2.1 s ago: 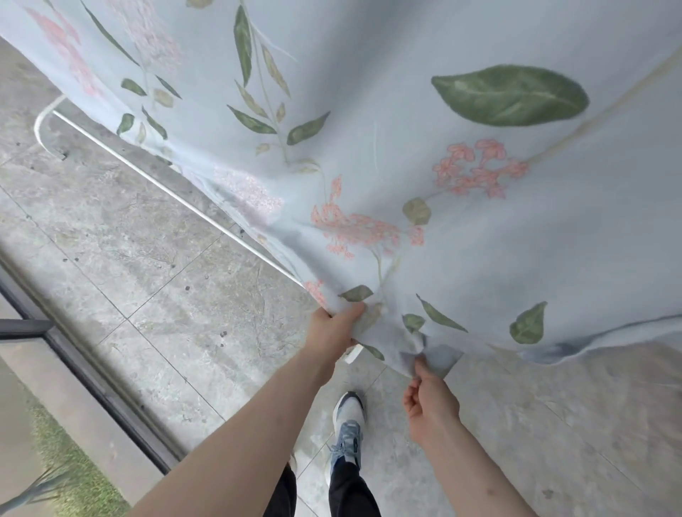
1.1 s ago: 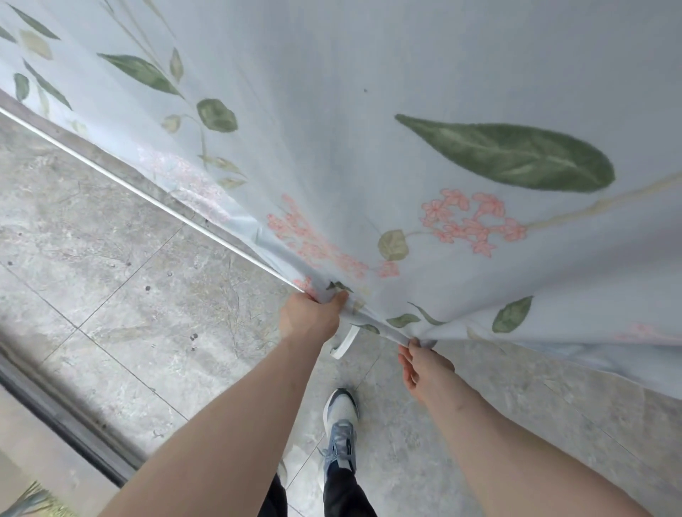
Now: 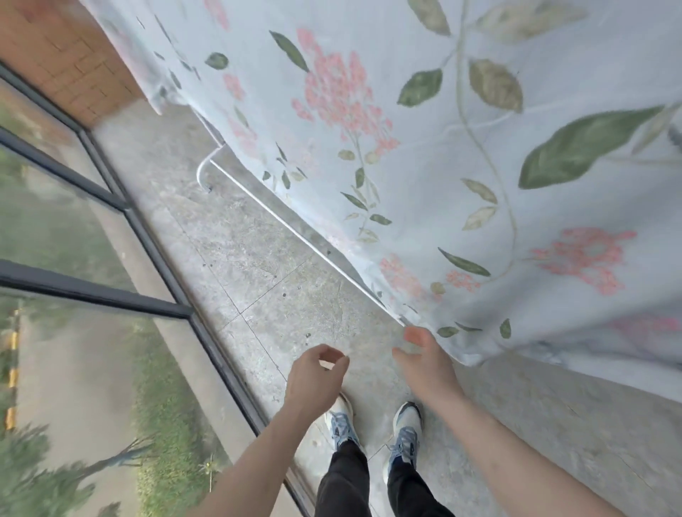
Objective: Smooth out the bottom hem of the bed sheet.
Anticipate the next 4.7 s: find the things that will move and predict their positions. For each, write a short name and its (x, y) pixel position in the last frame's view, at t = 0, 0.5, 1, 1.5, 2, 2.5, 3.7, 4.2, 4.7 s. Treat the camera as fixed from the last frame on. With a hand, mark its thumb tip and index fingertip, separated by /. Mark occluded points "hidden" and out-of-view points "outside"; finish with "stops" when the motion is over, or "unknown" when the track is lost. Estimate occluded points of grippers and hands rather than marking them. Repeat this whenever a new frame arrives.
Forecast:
pale blue floral bed sheet: (437, 160) (437, 160) (437, 160) (437, 160) (437, 160) (437, 160) (288, 52) (291, 75) (293, 82)
left hand: (346, 354)/(346, 358) (255, 318)/(254, 310) (155, 210)/(156, 204) (35, 130)/(35, 124) outside/(4, 50) (2, 22)/(4, 25) (142, 66)/(144, 90) (147, 60)/(161, 77) (167, 92)/(175, 105)
right hand: (395, 346)/(403, 327) (318, 317)/(330, 284) (246, 202)/(258, 175) (124, 95)/(131, 73) (60, 38)/(78, 24) (51, 1)/outside (168, 86)/(179, 104) (185, 84)/(191, 94) (173, 99)/(175, 102)

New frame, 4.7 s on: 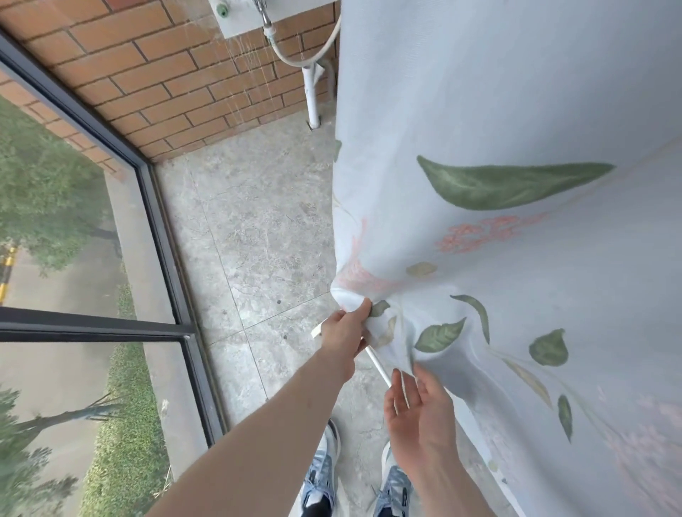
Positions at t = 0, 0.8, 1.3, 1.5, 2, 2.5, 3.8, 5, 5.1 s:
pale blue floral bed sheet: (522, 235) (521, 244) (516, 237) (546, 238) (546, 238) (546, 238) (605, 390) hidden hidden
left hand: (371, 302)/(368, 313) (348, 306)/(360, 296) (355, 312)/(353, 292) (342, 328)/(340, 307) (348, 433)/(346, 398) (424, 510)/(412, 470) outside/(458, 510) outside outside
right hand: (404, 367)/(404, 367) (401, 333)/(396, 347) (391, 346)/(378, 366) (383, 379)/(391, 385) (424, 481)/(445, 436) outside outside outside outside

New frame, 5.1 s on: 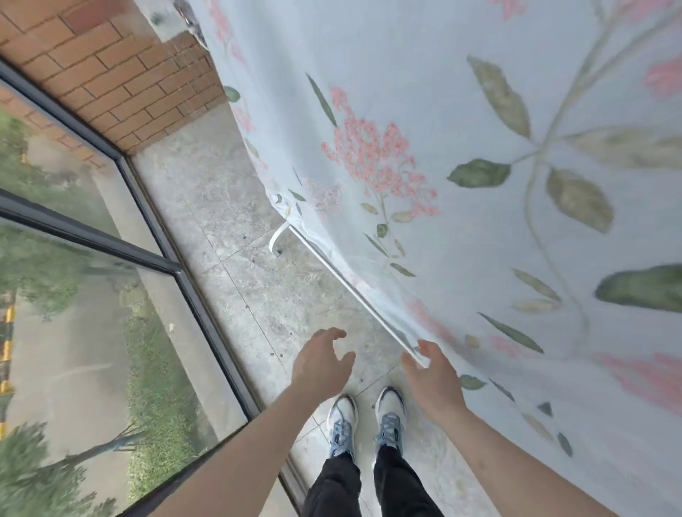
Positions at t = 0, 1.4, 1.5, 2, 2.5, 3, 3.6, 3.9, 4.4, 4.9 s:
pale blue floral bed sheet: (469, 197) (469, 197) (469, 197) (469, 197) (469, 197) (469, 197) (469, 197) (620, 369) (658, 403) outside
left hand: (352, 348)/(345, 331) outside outside outside outside outside outside outside outside outside/(569, 505)
right hand: (405, 352)/(417, 340) outside outside outside outside outside outside/(615, 511) outside outside outside

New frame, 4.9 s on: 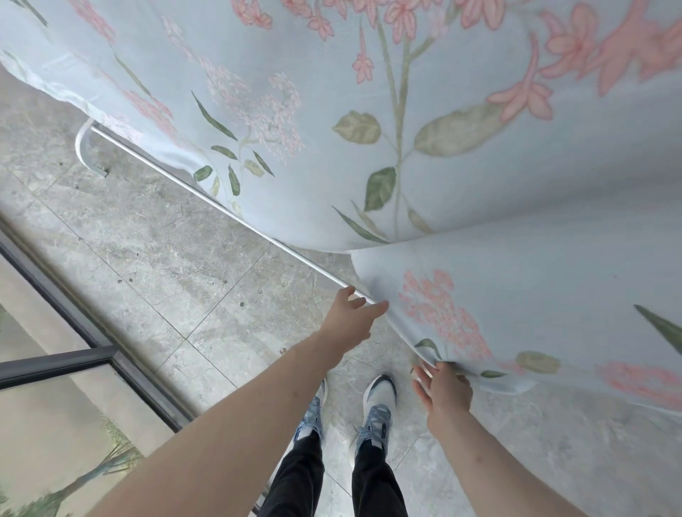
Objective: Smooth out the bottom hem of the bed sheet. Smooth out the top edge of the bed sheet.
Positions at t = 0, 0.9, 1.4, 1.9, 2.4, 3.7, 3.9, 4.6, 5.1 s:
left hand: (386, 301)/(355, 287) (404, 322)/(399, 311) (389, 472)/(392, 425) outside unknown
right hand: (440, 364)/(434, 362) (458, 378)/(455, 400) (531, 474)/(546, 453) outside unknown

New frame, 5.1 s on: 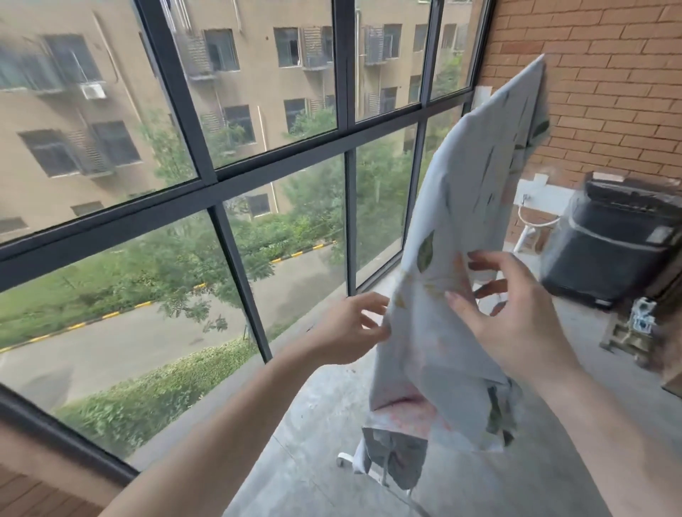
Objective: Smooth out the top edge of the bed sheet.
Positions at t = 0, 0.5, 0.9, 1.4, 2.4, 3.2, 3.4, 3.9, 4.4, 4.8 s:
pale blue floral bed sheet: (453, 261) (460, 269) (450, 266) (443, 258) (421, 253) (434, 253) (427, 254) (443, 253) (442, 243) (438, 244)
left hand: (388, 331)/(394, 319) (424, 363)/(403, 376) (395, 282)/(395, 255) (372, 224)/(379, 228) (334, 203)/(338, 207) (374, 273)/(367, 264) (335, 215)/(340, 217) (409, 256)/(407, 239) (410, 237)/(416, 246) (398, 225)/(393, 238)
right hand: (450, 293)/(467, 262) (526, 265)/(512, 271) (493, 311)/(499, 327) (466, 252)/(463, 247) (447, 270)/(463, 250) (443, 278)/(462, 309) (446, 282)/(450, 305) (436, 296)/(446, 274) (425, 277)/(430, 284) (419, 279)/(429, 292)

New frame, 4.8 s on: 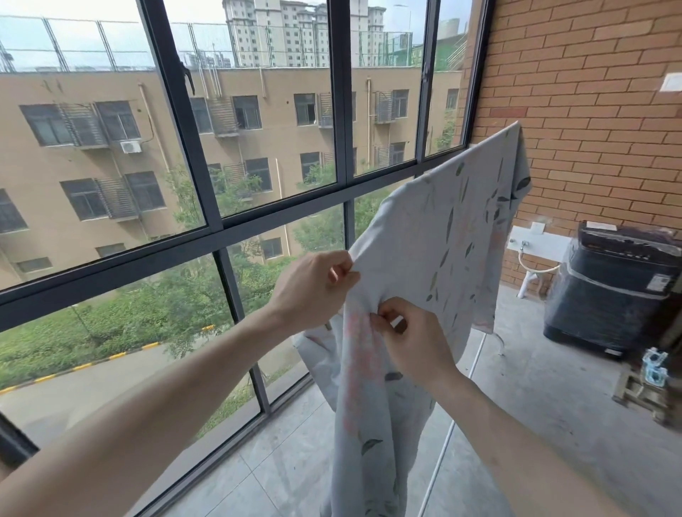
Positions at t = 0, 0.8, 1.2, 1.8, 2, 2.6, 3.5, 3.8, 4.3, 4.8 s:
pale blue floral bed sheet: (416, 288) (417, 279) (407, 277) (310, 306) (310, 306) (310, 306) (310, 306) (525, 170) (510, 166) (506, 164)
left hand: (353, 270)/(348, 281) (376, 311)/(366, 312) (382, 348)/(372, 349) (521, 318)/(515, 294) (550, 302)/(545, 281) (557, 216)/(555, 201) (552, 138)/(546, 127) (537, 136)/(529, 122) (522, 137)/(517, 124) (522, 131)/(517, 119)
right hand: (374, 317)/(380, 328) (387, 358)/(387, 350) (423, 365)/(422, 352) (584, 331)/(580, 313) (612, 307)/(609, 290) (618, 214)/(618, 202) (596, 150)/(596, 143) (578, 140)/(577, 134) (542, 136)/(539, 134) (519, 137)/(521, 138)

